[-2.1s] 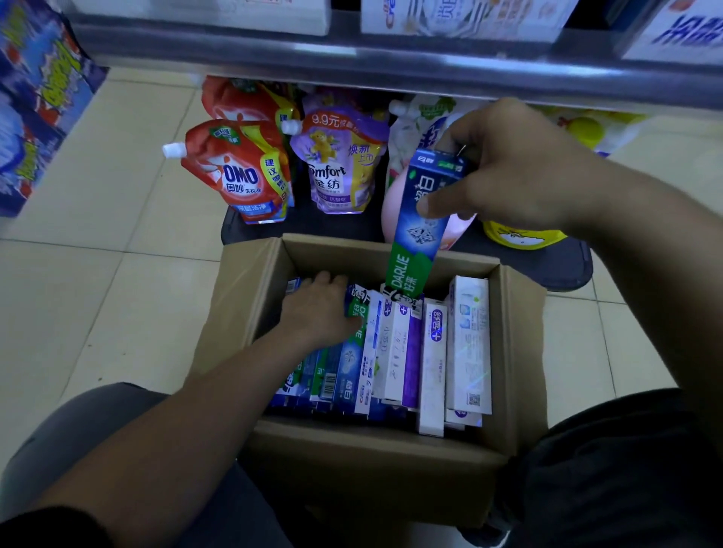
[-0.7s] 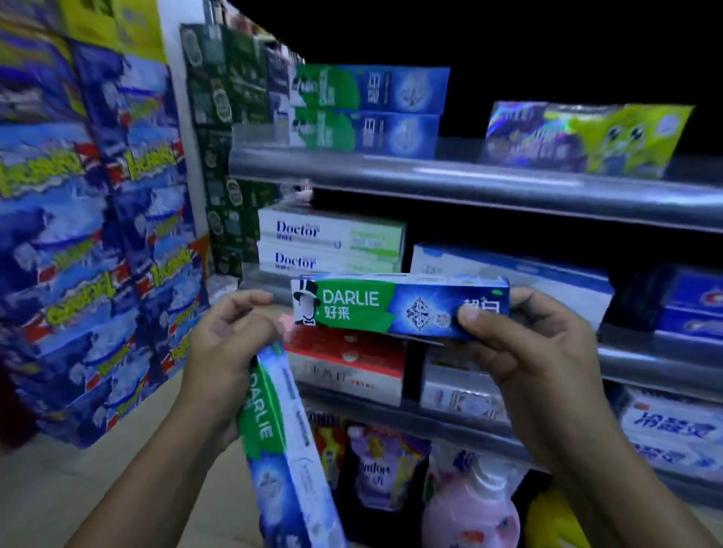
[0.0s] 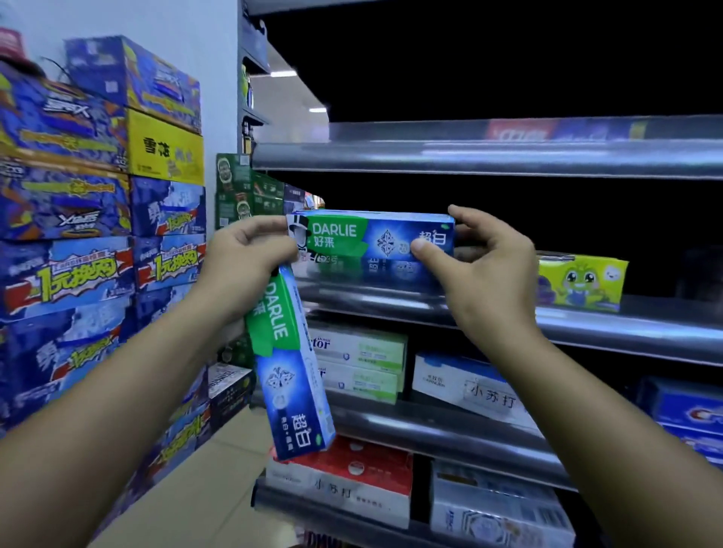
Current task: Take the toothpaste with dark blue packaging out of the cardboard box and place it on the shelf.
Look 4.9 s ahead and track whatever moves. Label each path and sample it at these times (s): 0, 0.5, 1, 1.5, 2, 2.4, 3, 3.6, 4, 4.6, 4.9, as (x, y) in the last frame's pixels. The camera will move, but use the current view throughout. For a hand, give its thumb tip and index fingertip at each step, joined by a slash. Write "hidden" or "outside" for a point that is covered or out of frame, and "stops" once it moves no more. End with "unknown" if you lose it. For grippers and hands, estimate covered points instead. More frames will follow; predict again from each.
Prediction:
green and blue Darlie toothpaste box: (373, 237) (363, 267) stops
green and blue Darlie toothpaste box: (288, 362) (277, 355) (301, 330) (358, 255) (369, 232) (376, 232) hidden hidden hidden hidden hidden
left hand: (300, 253)/(303, 228) (315, 261)/(303, 266) (289, 243)/(278, 244) (270, 200)/(276, 228) (316, 232)/(300, 220) (322, 231)/(309, 237) (330, 409)/(330, 416) outside outside outside outside
right hand: (415, 240)/(446, 207) (411, 256)/(418, 256) (367, 285)/(393, 279) (403, 275)/(442, 252) (408, 233)/(427, 211) (430, 248)/(427, 221) (443, 406)/(446, 411) outside outside outside outside

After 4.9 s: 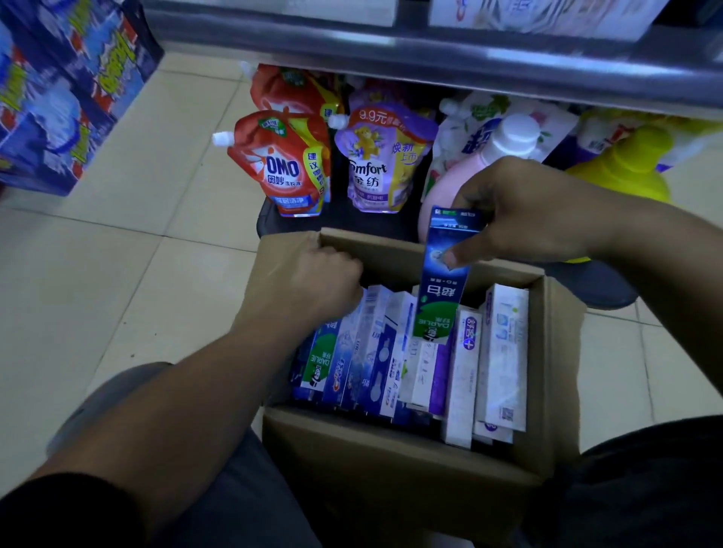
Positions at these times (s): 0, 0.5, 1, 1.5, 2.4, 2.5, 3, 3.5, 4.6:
green and blue Darlie toothpaste box: (443, 275) (465, 252) outside hidden hidden hidden hidden hidden hidden
green and blue Darlie toothpaste box: (321, 350) (339, 358) (259, 182) hidden hidden hidden hidden hidden hidden
left hand: (358, 279)/(347, 282) (370, 330)/(373, 303) (276, 158)/(273, 117) unknown
right hand: (439, 258)/(454, 238) (439, 240)/(450, 220) (516, 50)/(507, 53) unknown

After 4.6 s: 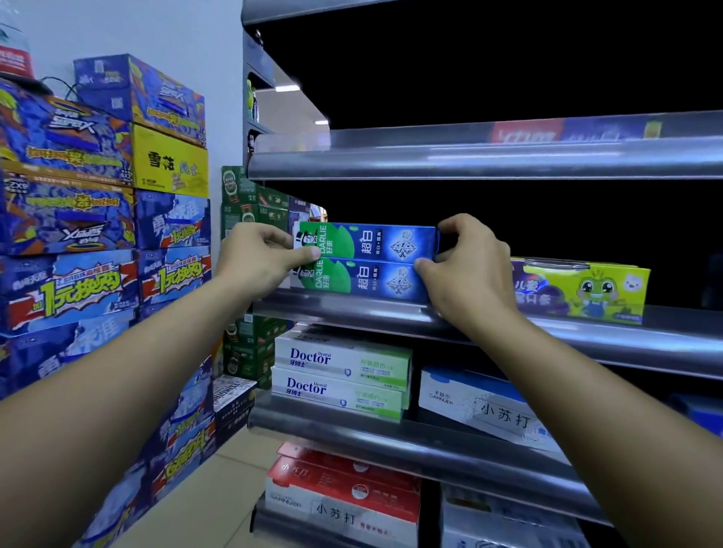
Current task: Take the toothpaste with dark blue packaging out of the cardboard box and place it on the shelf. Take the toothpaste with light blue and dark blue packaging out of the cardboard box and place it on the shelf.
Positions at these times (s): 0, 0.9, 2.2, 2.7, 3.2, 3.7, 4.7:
left hand: (322, 249)/(295, 251) outside outside outside outside outside outside/(473, 526)
right hand: (427, 260)/(432, 233) outside outside outside outside outside (457, 495)/(466, 467)

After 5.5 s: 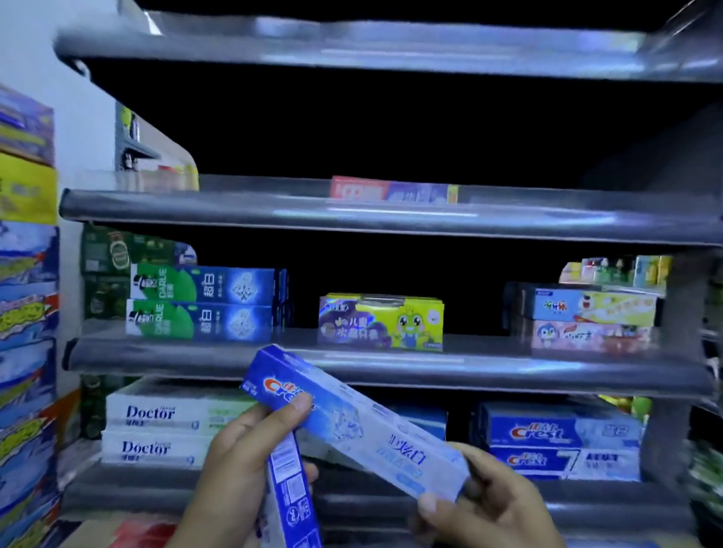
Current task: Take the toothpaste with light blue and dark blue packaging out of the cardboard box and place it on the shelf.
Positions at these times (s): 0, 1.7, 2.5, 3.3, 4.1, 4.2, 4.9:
light blue Crest toothpaste box: (356, 424) hidden (357, 143) (215, 212) (225, 208) stops
dark blue Crest 7 toothpaste box: (289, 492) hidden outside (2, 85) outside outside (146, 0)

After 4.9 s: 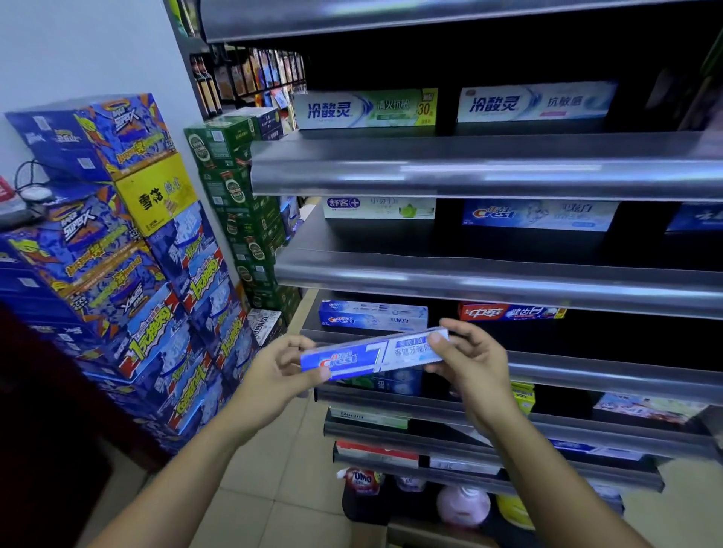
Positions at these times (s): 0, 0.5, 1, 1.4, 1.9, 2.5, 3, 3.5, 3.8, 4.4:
dark blue Crest 7 toothpaste box: (375, 354) (372, 324) stops
left hand: (331, 371)/(316, 352) (332, 328)/(325, 311) (331, 322)/(321, 306) (301, 328)/(290, 310) outside outside outside outside outside outside
right hand: (432, 339)/(437, 325) (417, 324)/(432, 312) (412, 319)/(425, 307) (439, 344)/(446, 328) outside outside outside outside outside outside

